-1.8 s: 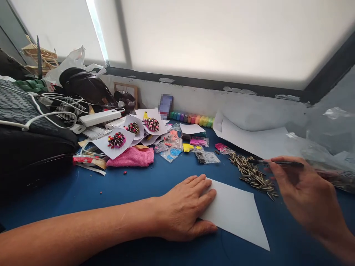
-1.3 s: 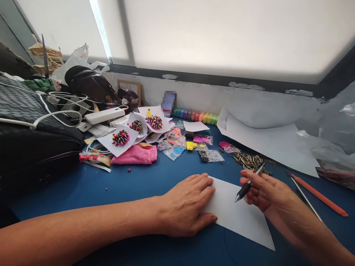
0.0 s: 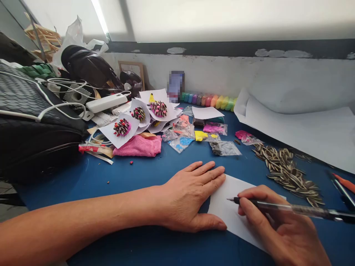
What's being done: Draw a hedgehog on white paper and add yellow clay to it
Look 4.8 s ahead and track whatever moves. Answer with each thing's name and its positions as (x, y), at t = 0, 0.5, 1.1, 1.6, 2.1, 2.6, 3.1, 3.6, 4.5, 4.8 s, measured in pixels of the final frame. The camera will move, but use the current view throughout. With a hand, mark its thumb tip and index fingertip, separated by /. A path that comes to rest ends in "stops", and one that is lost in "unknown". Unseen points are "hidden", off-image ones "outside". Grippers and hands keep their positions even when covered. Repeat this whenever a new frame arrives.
black and clear ballpoint pen: (288, 209) (280, 204) (279, 203) (276, 201) (276, 201) (276, 201) (278, 201) (280, 205) (282, 204) (283, 205)
left hand: (229, 234)/(228, 177) (223, 218)/(228, 179) (224, 223)/(227, 179) stops
right hand: (240, 198)/(238, 204) (230, 197)/(230, 197) (234, 197)/(228, 192) (233, 194)/(229, 195) (233, 196)/(227, 193) (234, 197)/(229, 193) (235, 195)/(229, 195) (233, 199)/(228, 193) (237, 200)/(232, 197) (237, 199)/(232, 196)

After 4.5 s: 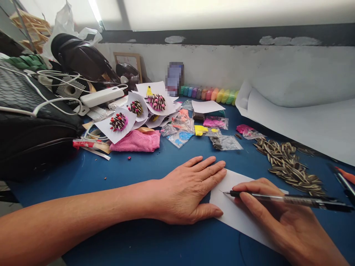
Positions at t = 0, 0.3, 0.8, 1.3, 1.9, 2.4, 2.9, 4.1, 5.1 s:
black and clear ballpoint pen: (286, 199) (288, 200) (292, 200) (294, 199) (297, 201) (295, 202) (301, 202) (295, 200) (301, 200)
right hand: (239, 195)/(233, 192) (239, 194)/(233, 191) (243, 195)/(237, 192) (246, 194)/(240, 191) (251, 194)/(244, 195) (250, 194)/(242, 191) (252, 195)/(243, 192) (250, 194)/(242, 194) (254, 192)/(246, 190)

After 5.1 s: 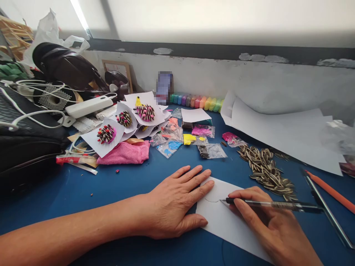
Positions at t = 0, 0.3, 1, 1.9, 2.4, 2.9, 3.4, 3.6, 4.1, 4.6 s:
black and clear ballpoint pen: (271, 205) (273, 204) (274, 205) (271, 200) (277, 200) (288, 201) (292, 203) (295, 205) (301, 206) (299, 205)
right hand: (234, 199)/(228, 197) (236, 198)/(230, 199) (235, 198)/(229, 203) (235, 193)/(231, 200) (239, 191)/(234, 197) (247, 194)/(243, 199) (248, 195)/(244, 199) (251, 197)/(248, 201) (259, 200)/(260, 210) (265, 203)/(268, 220)

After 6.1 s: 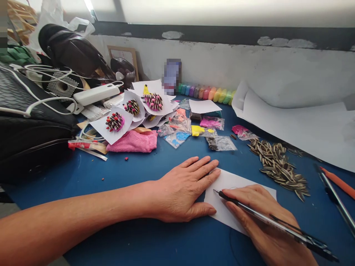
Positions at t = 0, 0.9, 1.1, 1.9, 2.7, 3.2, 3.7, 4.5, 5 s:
black and clear ballpoint pen: (269, 222) (282, 224) (287, 224) (306, 212) (315, 204) (313, 204) (307, 205) (303, 211) (306, 208)
right hand: (228, 203)/(221, 195) (234, 207)/(230, 203) (237, 210)/(234, 204) (260, 207)/(259, 212) (275, 205)/(272, 211) (276, 205)/(272, 212) (272, 206)/(269, 216) (259, 208)/(257, 217) (264, 208)/(264, 218)

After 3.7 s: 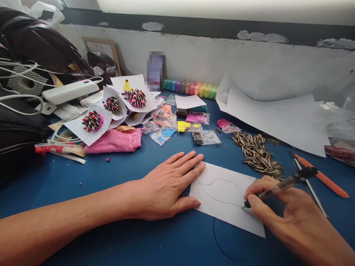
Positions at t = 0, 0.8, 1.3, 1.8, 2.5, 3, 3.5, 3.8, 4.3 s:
black and clear ballpoint pen: (279, 188) (275, 194) (278, 191) (281, 187) (287, 184) (282, 185) (278, 201) (268, 206) (263, 204)
right hand: (250, 193)/(248, 201) (238, 195)/(237, 204) (243, 195)/(244, 204) (250, 192)/(250, 202) (253, 189)/(255, 196) (254, 189)/(253, 200) (239, 192)/(231, 189) (228, 195)/(224, 190) (227, 196)/(218, 188)

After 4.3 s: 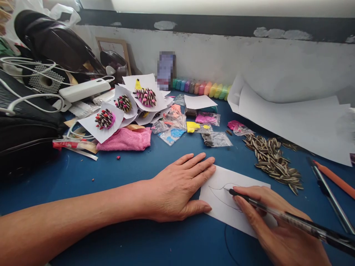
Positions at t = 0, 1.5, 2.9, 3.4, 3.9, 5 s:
black and clear ballpoint pen: (283, 216) (278, 226) (260, 228) (277, 227) (294, 225) (285, 219)
right hand: (242, 204)/(230, 194) (239, 208)/(234, 199) (233, 213)/(226, 202) unknown

